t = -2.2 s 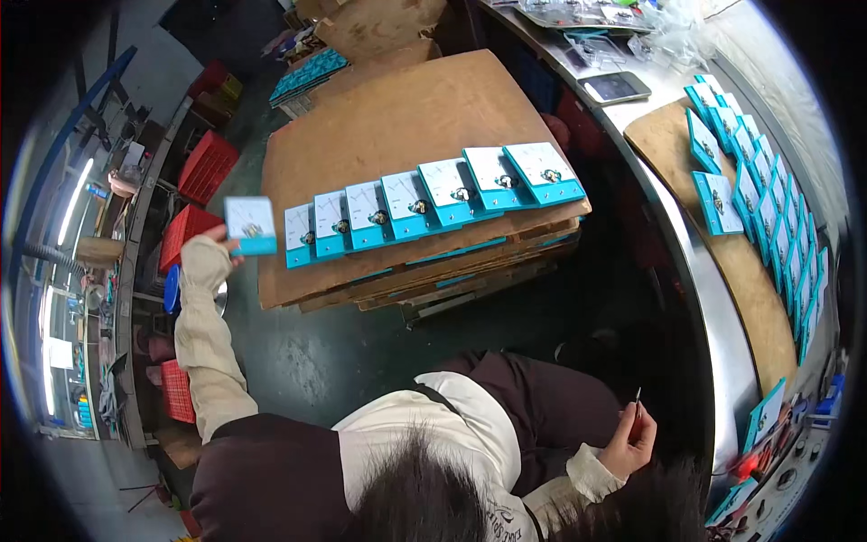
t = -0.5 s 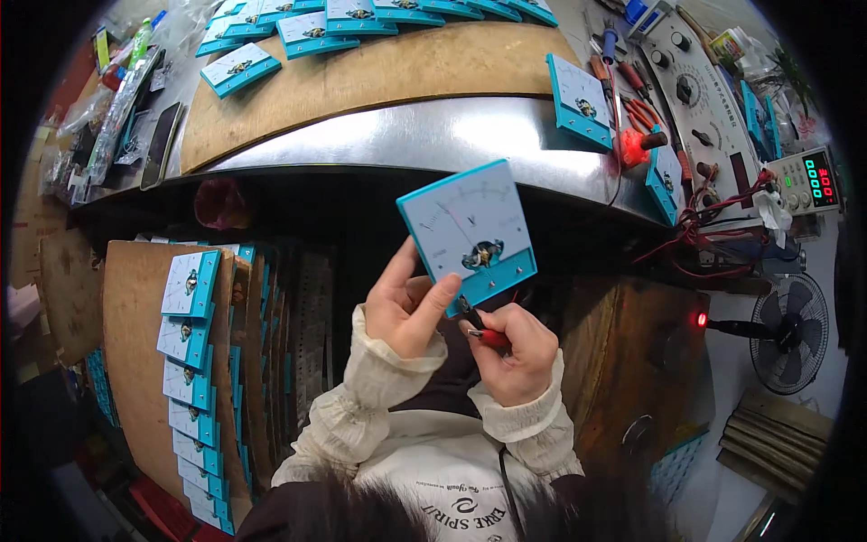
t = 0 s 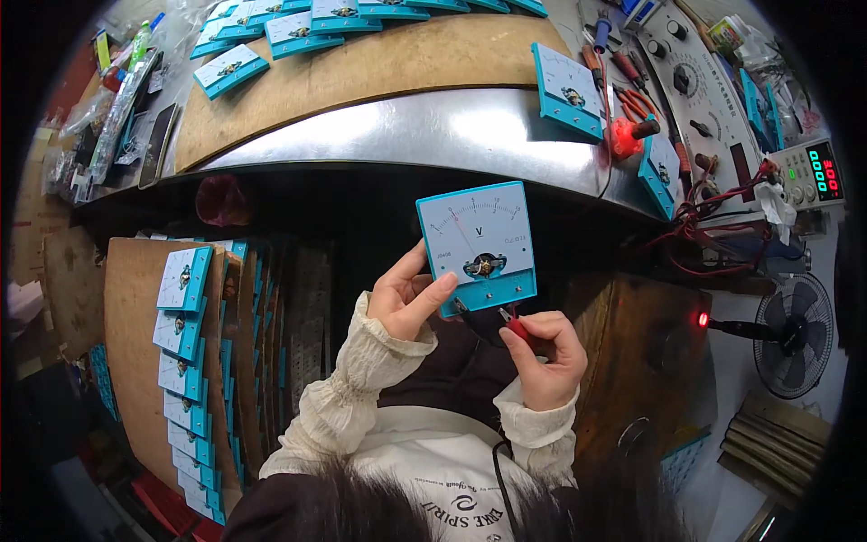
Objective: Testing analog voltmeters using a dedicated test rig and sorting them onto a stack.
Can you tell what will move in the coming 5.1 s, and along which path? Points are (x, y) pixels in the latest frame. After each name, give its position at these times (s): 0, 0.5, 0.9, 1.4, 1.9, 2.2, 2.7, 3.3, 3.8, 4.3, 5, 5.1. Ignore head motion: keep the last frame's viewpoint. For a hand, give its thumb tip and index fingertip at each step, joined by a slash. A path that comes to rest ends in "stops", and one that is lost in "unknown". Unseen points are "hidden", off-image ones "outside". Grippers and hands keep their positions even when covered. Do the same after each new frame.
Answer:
teal analog voltmeter: (477, 248) (479, 246) (549, 291) (646, 442) (646, 441) (646, 440) (648, 440) (687, 342) (470, 265) (444, 261) (464, 263) (466, 263)
red alligator clip test lead: (516, 329) (505, 317) (551, 342) (623, 453) (624, 452) (625, 451) hidden hidden (477, 330) (469, 328) (491, 329) (493, 329)
black alligator clip test lead: (467, 318) (471, 321) hidden hidden hidden hidden hidden hidden hidden (431, 333) (454, 335) (455, 334)
left hand: (451, 280)/(438, 230) (452, 282)/(442, 232) (510, 338)/(506, 278) (521, 277)/(530, 235) (488, 322)/(500, 280) (474, 287)/(485, 245) (485, 296)/(494, 252) (441, 309)/(452, 279) (445, 309)/(436, 267) (419, 298)/(406, 250) (442, 301)/(428, 255) (444, 302)/(430, 255)
right hand: (505, 331)/(525, 325) (494, 323)/(521, 312) (501, 334)/(601, 298) (631, 429)/(644, 463) unknown

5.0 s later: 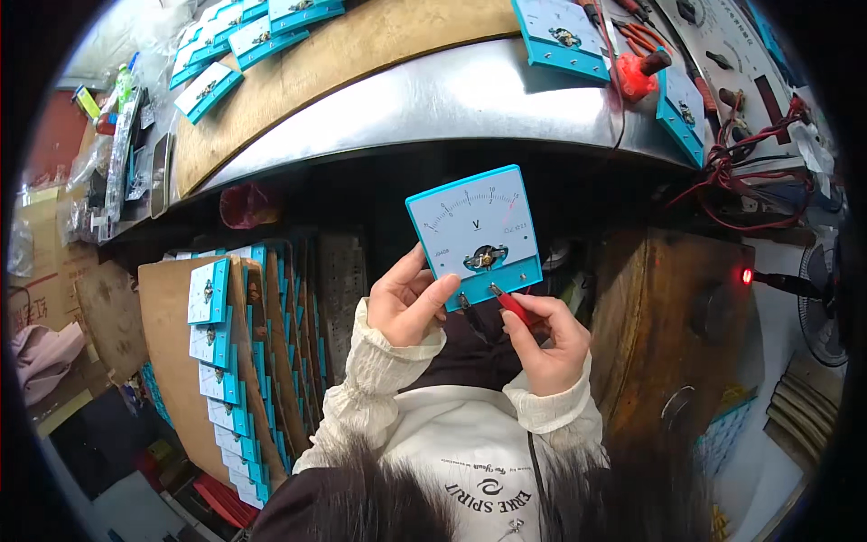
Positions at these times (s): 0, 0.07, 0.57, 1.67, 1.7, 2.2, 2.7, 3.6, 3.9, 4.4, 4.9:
teal analog voltmeter: (475, 237) (477, 237) (490, 211) (261, 520) (261, 521) (257, 512) stops
teal analog voltmeter: (207, 91) (207, 91) (207, 91) (207, 91) (207, 91) (207, 91) (245, 151) (503, 214) (487, 213) (457, 211) (617, 287)
red alligator clip test lead: (512, 306) (513, 306) (585, 321) (485, 272) (488, 273) (513, 300) (540, 308) (552, 305) (538, 296) (501, 284) (590, 339)
black alligator clip test lead: (471, 316) (472, 315) hidden hidden hidden hidden hidden (499, 292) (489, 290) (469, 291) hidden
left hand: (453, 283)/(438, 233) (456, 283)/(440, 233) (463, 263)/(446, 220) (265, 516)/(269, 521) (259, 516)/(264, 526) (209, 145)/(171, 135) (253, 189)/(260, 170) (481, 246)/(458, 198) (467, 243)/(446, 195) (439, 246)/(425, 202) (544, 341)/(554, 274)
right hand: (508, 315)/(519, 299) (511, 316)/(521, 300) (570, 320)/(587, 311) (473, 277)/(474, 264) (476, 278)/(479, 265) (504, 304)/(508, 290) (524, 306)/(535, 293) (536, 311)/(561, 296) (531, 301)/(551, 299) (490, 294)/(516, 274) (548, 319)/(649, 292)

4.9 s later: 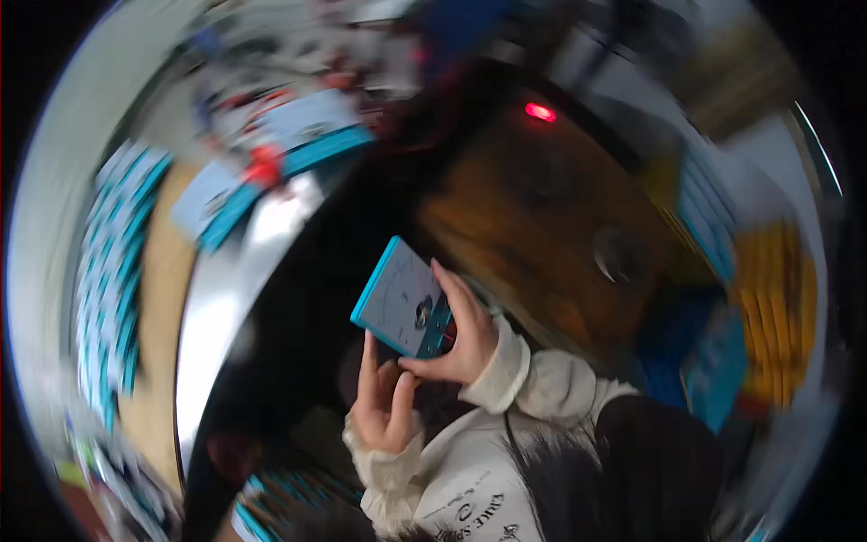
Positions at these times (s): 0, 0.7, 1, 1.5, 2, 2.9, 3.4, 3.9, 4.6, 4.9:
teal analog voltmeter: (404, 301) (641, 238) (640, 238) (639, 236) (642, 237) (298, 390) (307, 378) (307, 378) (295, 393) (307, 377)
red alligator clip test lead: (446, 340) (632, 270) (632, 270) (632, 269) (567, 306) (365, 393) (373, 388) (372, 389) (358, 401) (371, 391)
left hand: (411, 381)/(373, 335) (338, 351)/(409, 346) (363, 350)/(399, 318) (380, 334)/(375, 310) (408, 350)/(391, 321) (318, 417)/(297, 395) (318, 410)/(298, 383) (318, 412)/(302, 385) (311, 428)/(293, 402) (321, 415)/(307, 389)
right hand: (409, 360)/(443, 261) (610, 250)/(659, 250) (610, 251)/(661, 251) (607, 252)/(659, 244) (615, 253)/(658, 243) (366, 402)/(361, 388) (374, 396)/(371, 380) (376, 396)/(370, 380) (363, 407)/(353, 391) (373, 397)/(369, 382)

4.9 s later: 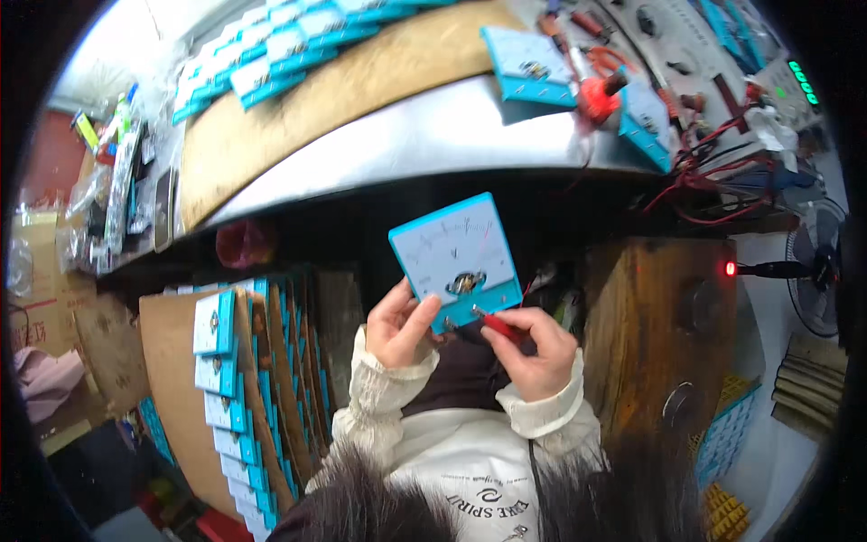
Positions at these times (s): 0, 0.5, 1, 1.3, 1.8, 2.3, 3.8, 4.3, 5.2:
teal analog voltmeter: (457, 262) (509, 243) (171, 332) (190, 318) (180, 325) stops
teal analog voltmeter: (264, 81) (264, 81) (264, 81) (264, 81) (259, 79) (250, 99) (485, 225) (504, 227) (462, 233)
teal analog voltmeter: (298, 50) (298, 50) (298, 50) (298, 50) (298, 50) (283, 63) (283, 85) stops
teal analog voltmeter: (335, 28) (335, 28) (335, 28) (335, 28) (335, 28) (327, 35) (326, 53) stops
red alligator clip test lead: (496, 325) (549, 328) (535, 296) (547, 297) (539, 306) (565, 355) (511, 321) (533, 322) (497, 298)
black alligator clip test lead: (461, 339) (523, 322) hidden hidden hidden hidden (485, 301) (509, 302) (469, 308)
left hand: (433, 301)/(436, 268) (498, 302)/(476, 276) (182, 355)/(175, 352) (195, 358)/(193, 350) (263, 145)/(278, 89) (289, 108)/(308, 61) (460, 268)/(430, 222) (482, 265)/(460, 222) (440, 271)/(425, 233)
right hand: (491, 331)/(504, 317) (528, 331)/(534, 316) (517, 298)/(523, 285) (530, 299)/(535, 288) (524, 307)/(534, 294) (552, 354)/(563, 348) (487, 319)/(501, 309) (502, 320)/(524, 300) (485, 307)/(529, 257)

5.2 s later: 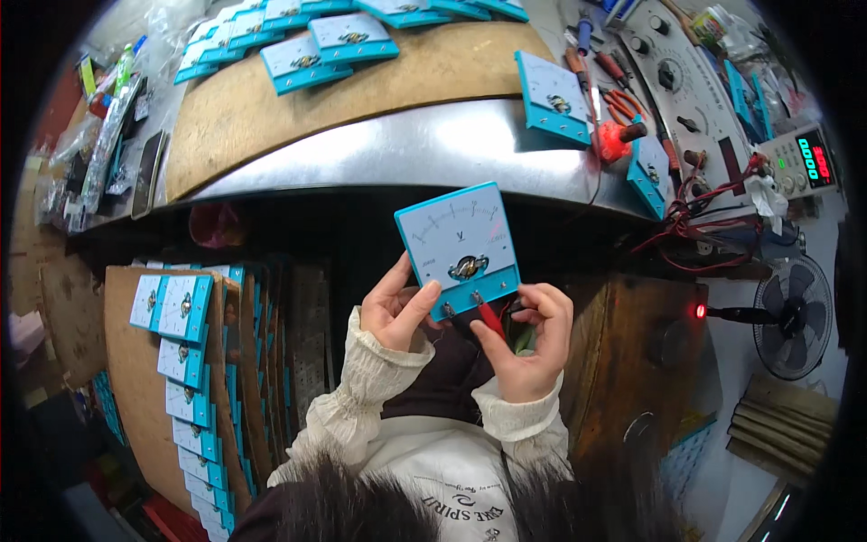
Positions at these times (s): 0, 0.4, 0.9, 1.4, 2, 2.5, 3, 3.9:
teal analog voltmeter: (458, 249) (549, 304) (656, 436) (660, 438) (668, 365) (394, 246) (467, 263) (493, 267)
red alligator clip test lead: (489, 318) (565, 363) (632, 448) hidden hidden (436, 312) (491, 331) (515, 337)
black alligator clip test lead: (458, 325) hidden hidden hidden hidden (404, 327) (458, 336) (481, 340)
left hand: (435, 286)/(421, 244) (520, 355)/(523, 291) (532, 314)/(544, 271) (701, 377)/(677, 455) (523, 328)/(526, 289) (380, 288)/(362, 245) (452, 300)/(434, 249) (482, 302)/(463, 253)
right hand: (475, 326)/(526, 283) (519, 358)/(606, 321) (636, 423)/(650, 457) (642, 426)/(654, 454) (629, 372)/(675, 380) (428, 328)/(444, 292) (486, 343)/(496, 322) (509, 347)/(521, 328)

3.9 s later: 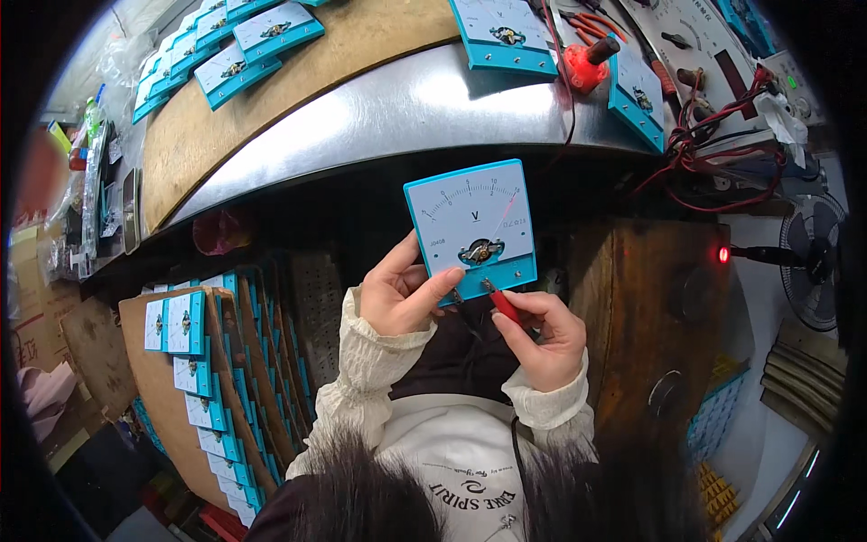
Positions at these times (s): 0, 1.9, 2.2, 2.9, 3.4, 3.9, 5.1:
teal analog voltmeter: (471, 230) (161, 368) (161, 368) (161, 368) (161, 368) (161, 368) hidden
teal analog voltmeter: (233, 75) (233, 75) (226, 73) (370, 229) (418, 230) (433, 224) (688, 391)
red alligator clip test lead: (504, 306) (520, 294) (481, 333) (446, 330) (490, 305) (482, 290) (661, 403)
black alligator clip test lead: (463, 314) hidden hidden (419, 306) (433, 306) (449, 303) hidden
left hand: (456, 274)/(434, 221) (147, 266)/(136, 244) (239, 116)/(219, 95) (364, 273)/(348, 221) (399, 267)/(390, 219) (416, 271)/(400, 220) (516, 316)/(524, 259)
right hand: (498, 319)/(509, 296) (498, 298)/(509, 288) (468, 334)/(480, 321) (428, 321)/(436, 315) (478, 315)/(500, 300) (474, 299)/(494, 287) (669, 382)/(682, 419)

